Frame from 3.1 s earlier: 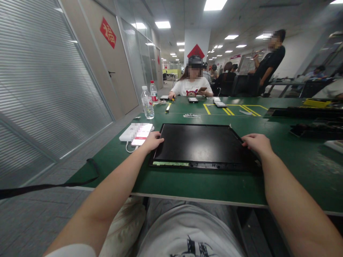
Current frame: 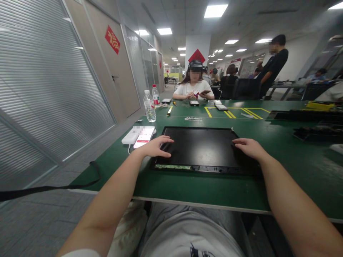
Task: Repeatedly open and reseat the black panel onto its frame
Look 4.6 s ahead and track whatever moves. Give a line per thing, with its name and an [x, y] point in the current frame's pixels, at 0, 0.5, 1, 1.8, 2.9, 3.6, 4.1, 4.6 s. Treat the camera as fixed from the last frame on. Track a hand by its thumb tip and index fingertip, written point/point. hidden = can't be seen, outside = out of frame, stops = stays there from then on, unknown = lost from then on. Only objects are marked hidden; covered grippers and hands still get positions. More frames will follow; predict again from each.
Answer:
black flat display panel: [201, 147] [201, 147] [201, 147] [201, 145] [201, 145] [202, 141] [201, 140] [203, 139]
left hand: [169, 155]/[173, 142] [166, 147]/[167, 140] [161, 145]/[166, 139] [164, 142]/[167, 133] [169, 142]/[166, 134] [168, 138]/[167, 130] [168, 136]/[167, 127] [166, 133]/[165, 123]
right hand: [235, 145]/[231, 143] [242, 147]/[241, 146] [240, 147]/[241, 147] [241, 147]/[241, 147] [242, 147]/[243, 146] [242, 147]/[242, 147] [241, 144]/[244, 139] [241, 139]/[241, 141]

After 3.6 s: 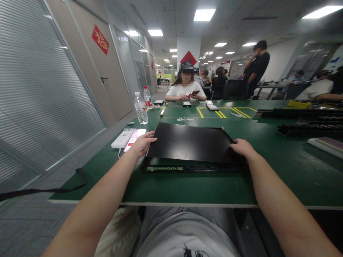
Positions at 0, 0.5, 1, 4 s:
black flat display panel: [192, 142] [191, 141] [192, 140] [252, 135]
left hand: [157, 140]/[156, 132] [157, 138]/[156, 129] [155, 135]/[154, 126] [163, 147]/[163, 140]
right hand: [231, 145]/[231, 146] [229, 142]/[232, 138] [229, 138]/[229, 140] [256, 142]/[260, 140]

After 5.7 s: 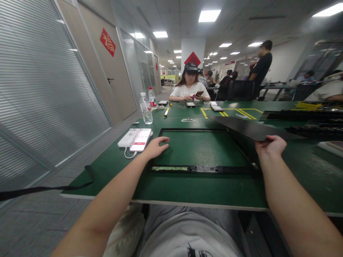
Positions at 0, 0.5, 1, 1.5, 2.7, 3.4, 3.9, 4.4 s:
black flat display panel: [254, 128] [225, 126] [208, 130] [196, 136] [193, 139] [194, 141] [196, 141] [197, 143]
left hand: [168, 145]/[170, 140] [159, 129]/[160, 128] [153, 128]/[160, 129] [152, 131]/[154, 126] [156, 134]/[160, 128] [161, 137]/[162, 132] [162, 138]/[162, 134] [163, 138]/[161, 136]
right hand: [267, 136]/[272, 134] [261, 134]/[260, 127] [256, 134]/[250, 125] [235, 141]/[228, 140] [239, 139]/[237, 138] [242, 139]/[239, 138] [242, 140]/[240, 140] [241, 140]/[239, 141]

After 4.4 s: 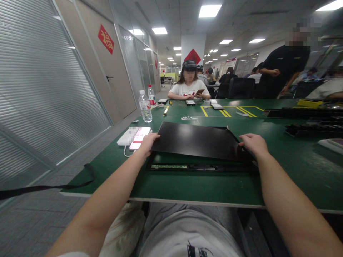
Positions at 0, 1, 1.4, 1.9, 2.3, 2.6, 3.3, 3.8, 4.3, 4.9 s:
left hand: [161, 136]/[160, 134] [163, 137]/[164, 134] [161, 138]/[162, 134] [161, 138]/[161, 135] [161, 138]/[161, 134] [162, 138]/[161, 134] [162, 142]/[160, 140] [162, 146]/[160, 143] [162, 147]/[159, 143] [161, 146]/[162, 138]

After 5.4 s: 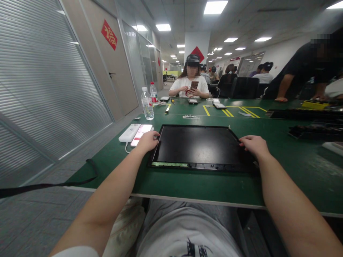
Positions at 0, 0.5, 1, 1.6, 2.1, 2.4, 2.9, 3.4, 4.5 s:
left hand: [156, 141]/[159, 136] [159, 142]/[160, 137] [166, 153]/[168, 139] [162, 159]/[169, 141] [161, 157]/[168, 142] [161, 156]/[167, 143] [163, 144]/[167, 139] [159, 143]/[168, 138] [157, 144]/[165, 141]

